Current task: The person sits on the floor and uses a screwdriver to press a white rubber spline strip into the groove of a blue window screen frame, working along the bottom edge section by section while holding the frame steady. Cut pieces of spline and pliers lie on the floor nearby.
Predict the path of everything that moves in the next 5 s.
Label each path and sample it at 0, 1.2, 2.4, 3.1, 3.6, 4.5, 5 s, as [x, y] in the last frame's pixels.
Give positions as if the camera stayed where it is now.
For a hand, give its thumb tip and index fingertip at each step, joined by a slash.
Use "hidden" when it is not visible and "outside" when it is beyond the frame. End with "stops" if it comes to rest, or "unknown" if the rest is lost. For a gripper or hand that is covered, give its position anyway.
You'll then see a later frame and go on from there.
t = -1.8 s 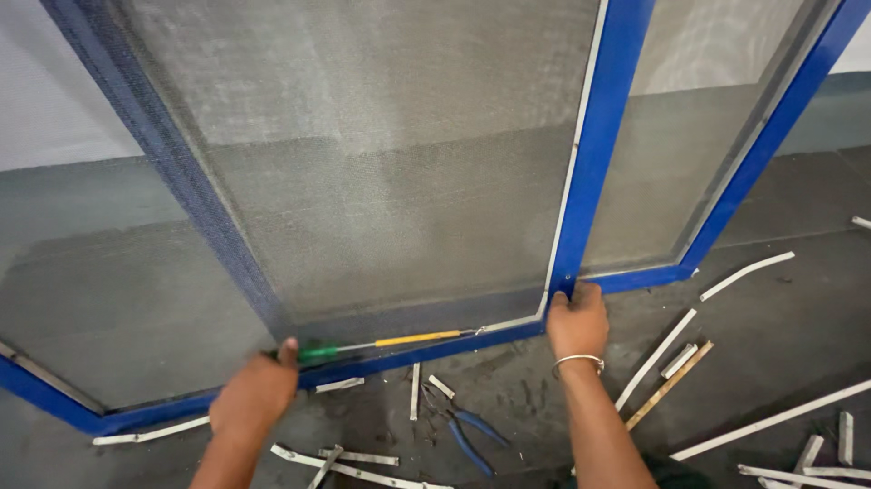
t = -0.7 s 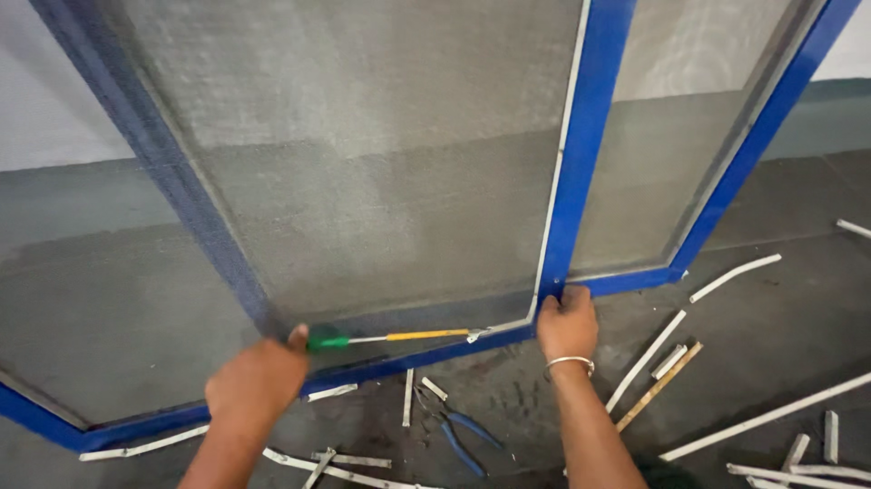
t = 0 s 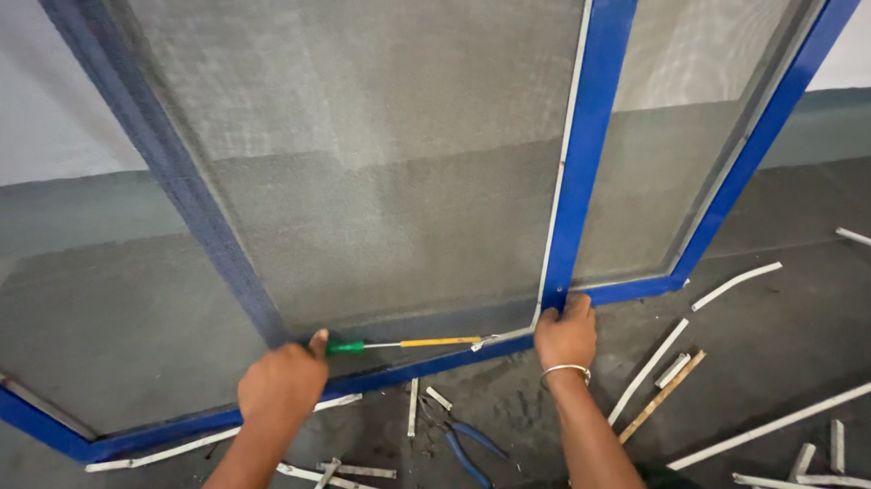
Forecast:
green-handled screwdriver with yellow shaft: [395, 345] [397, 360] [350, 344] [449, 341] [483, 319] [532, 310] [519, 287]
blue-handled pliers: [459, 435] [459, 435] [459, 435] [521, 401] [579, 359] [626, 310] [695, 233]
blue window screen frame: [299, 206] [300, 214] [273, 227] stops
left hand: [320, 329]/[298, 368] [320, 352]/[302, 392] [234, 282]/[276, 300] [446, 287]/[444, 311] [503, 279]/[498, 291] [565, 304]/[552, 288] [542, 288]/[535, 279]
right hand: [554, 309]/[569, 298] [551, 324]/[569, 305] [531, 324]/[558, 310] [525, 413]/[538, 421] [585, 375]/[580, 375] [654, 302]/[660, 275] [668, 246]/[663, 214]

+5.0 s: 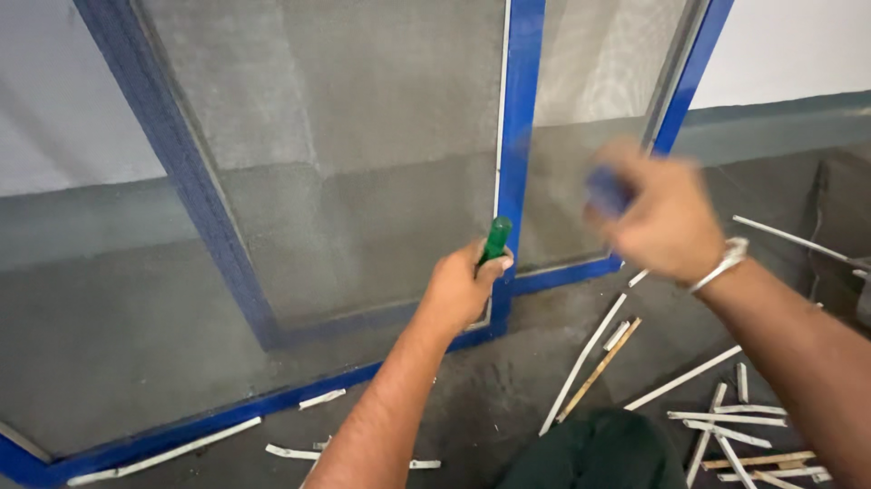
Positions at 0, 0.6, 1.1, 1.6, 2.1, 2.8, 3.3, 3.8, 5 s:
green-handled screwdriver with yellow shaft: [487, 264] [482, 264] [470, 256] [467, 258] [483, 371] [530, 274] [522, 409] [562, 347] [562, 380]
blue-handled pliers: [607, 193] [540, 206] [584, 336] [596, 363] stops
blue window screen frame: [256, 217] [256, 217] [256, 217] [267, 230] [277, 241] [277, 239] [277, 237] [270, 231] [283, 238]
left hand: [506, 261]/[499, 256] [503, 255]/[498, 247] [466, 318]/[453, 284] [425, 356]/[416, 341] [424, 353]/[415, 339] unknown
right hand: [596, 215]/[591, 192] [563, 234]/[557, 212] [597, 352]/[599, 338] [434, 190]/[437, 179] [495, 435]/[487, 406] [556, 256]/[563, 258] [557, 482]/[545, 438] [623, 373]/[597, 347] [599, 393]/[593, 388]

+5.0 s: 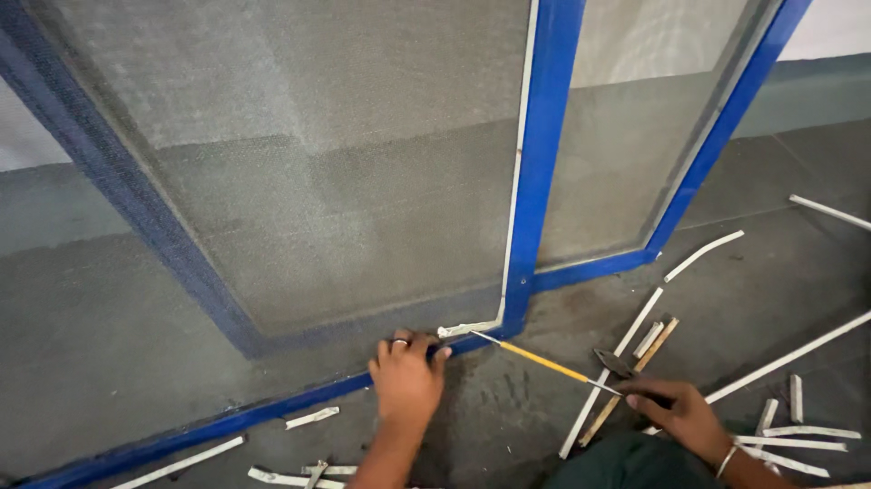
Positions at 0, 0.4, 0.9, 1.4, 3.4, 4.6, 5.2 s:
green-handled screwdriver with yellow shaft: [585, 380] [661, 321] [577, 266] [554, 247] [587, 238] [477, 320] [490, 303]
blue window screen frame: [261, 223] [261, 218] [262, 210] [251, 215] [249, 144] [362, 121] [396, 129]
short bent white spline strip: [468, 327] [468, 327] [503, 310] [510, 329] [432, 446] stops
left hand: [445, 350]/[428, 341] [456, 336]/[435, 334] [499, 302]/[490, 299] [507, 327]/[496, 318] outside [37, 71]/outside [192, 62]/[107, 3]
right hand: [629, 398]/[620, 390] [680, 357]/[668, 351] [531, 295]/[535, 279] [512, 292]/[523, 276] [541, 274]/[552, 251] [437, 311]/[413, 317] [444, 315]/[432, 325]

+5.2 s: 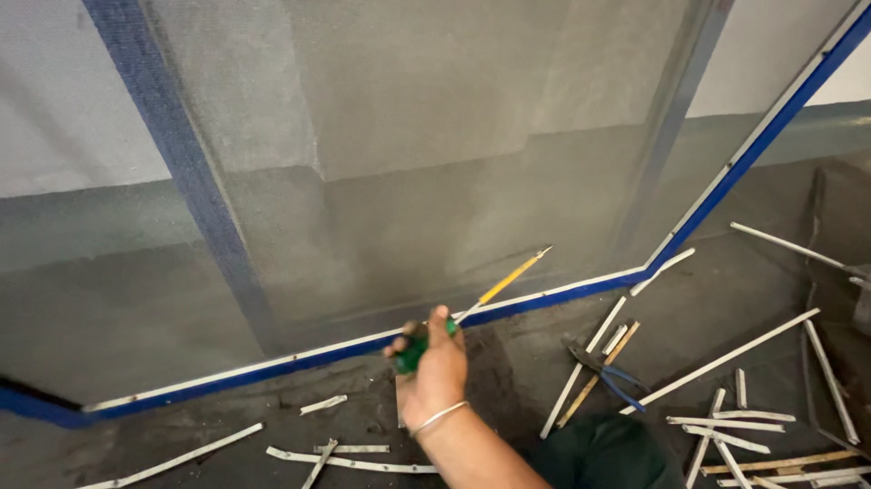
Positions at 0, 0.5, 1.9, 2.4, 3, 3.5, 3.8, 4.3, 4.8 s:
green-handled screwdriver with yellow shaft: [476, 304] [495, 394] [407, 327] [342, 305] [353, 269] [444, 261] [456, 258] [504, 278] [492, 271]
blue-handled pliers: [606, 372] [606, 372] [606, 372] [597, 366] [587, 359] [578, 361] [609, 354] [718, 230] [563, 227]
blue window screen frame: [395, 170] [363, 180] [358, 205] [375, 200] stops
left hand: [267, 115]/[210, 75] [194, 123]/[117, 57] [370, 404]/[334, 360] [366, 322]/[339, 286] [377, 234]/[374, 249] [460, 219]/[455, 242] [481, 225]/[472, 247] [550, 267]/[525, 281] [529, 252]/[522, 258]
right hand: [439, 314]/[429, 324] [504, 435]/[491, 430] [442, 321]/[456, 309] [335, 281]/[357, 272] [574, 375]/[589, 337] [566, 346]/[570, 330] [602, 336]/[591, 338] [649, 253]/[670, 245] [605, 226]/[599, 202]

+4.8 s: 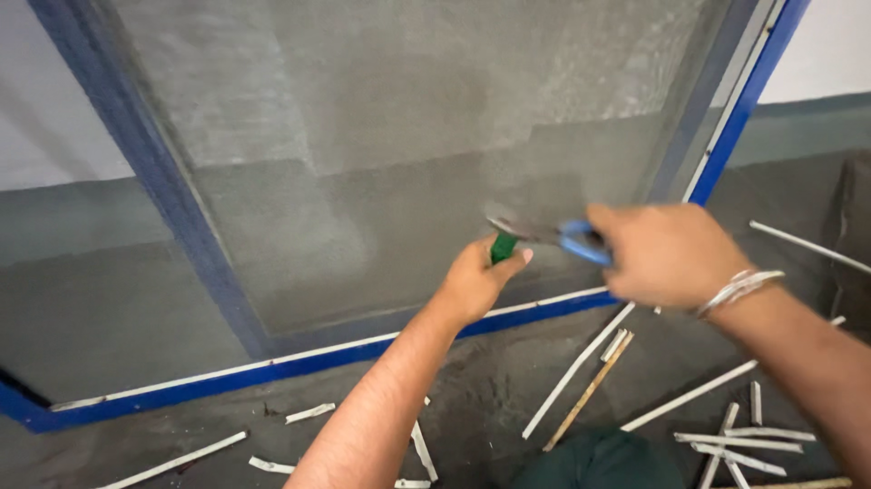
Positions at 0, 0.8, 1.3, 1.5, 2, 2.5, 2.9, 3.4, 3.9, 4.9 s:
green-handled screwdriver with yellow shaft: [489, 276] [476, 262] [477, 257] [477, 255] [473, 257] [497, 349] [501, 429] [553, 337] [556, 380] [553, 354]
blue-handled pliers: [561, 236] [543, 194] [561, 214] [590, 354] [586, 395] stops
left hand: [528, 256]/[521, 262] [510, 237]/[497, 255] [508, 229]/[498, 245] [495, 267]/[480, 252] [416, 347]/[408, 315] [422, 357]/[409, 313] [423, 360]/[410, 314] [420, 362]/[409, 316] [420, 364]/[409, 319] [413, 366]/[409, 328]
right hand: [611, 231]/[606, 204] [599, 216]/[595, 197] [580, 263]/[581, 248] [599, 365]/[601, 354] [494, 204]/[493, 180] [488, 369]/[490, 350] [497, 461]/[498, 442] [608, 365]/[587, 336] [598, 418]/[577, 383] [579, 368]/[575, 353]

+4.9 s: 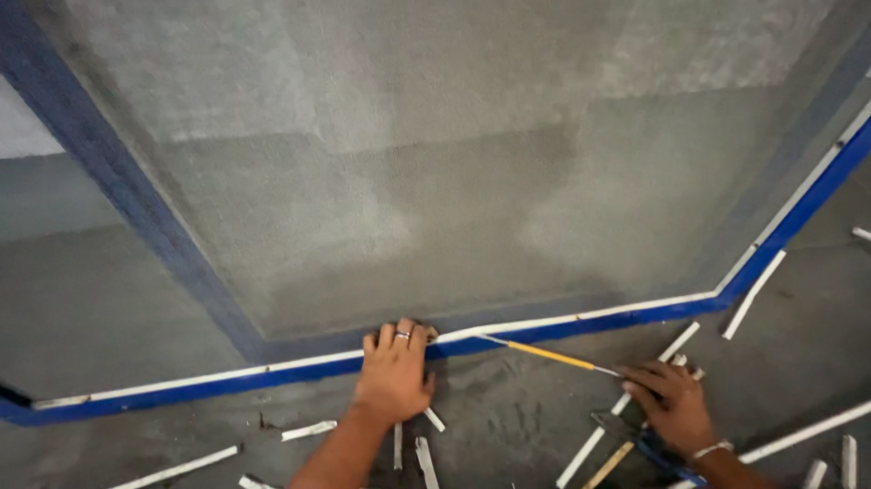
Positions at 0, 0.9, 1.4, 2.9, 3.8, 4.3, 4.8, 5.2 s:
green-handled screwdriver with yellow shaft: [593, 367] [593, 356] [588, 359] [591, 356] [582, 365] [576, 358] [566, 344] [565, 356]
left hand: [430, 376]/[428, 332] [355, 371]/[356, 363] [350, 374]/[357, 362] [353, 373]/[357, 364] [349, 382]/[359, 364] [347, 382]/[358, 366] [349, 371]/[355, 363] [355, 369]/[353, 363]
right hand: [624, 387]/[620, 368] [628, 376]/[615, 356] [621, 380]/[606, 355] [627, 368]/[609, 347] [584, 367]/[603, 372] [584, 362]/[608, 372] [576, 353]/[616, 376] [566, 363]/[579, 360]

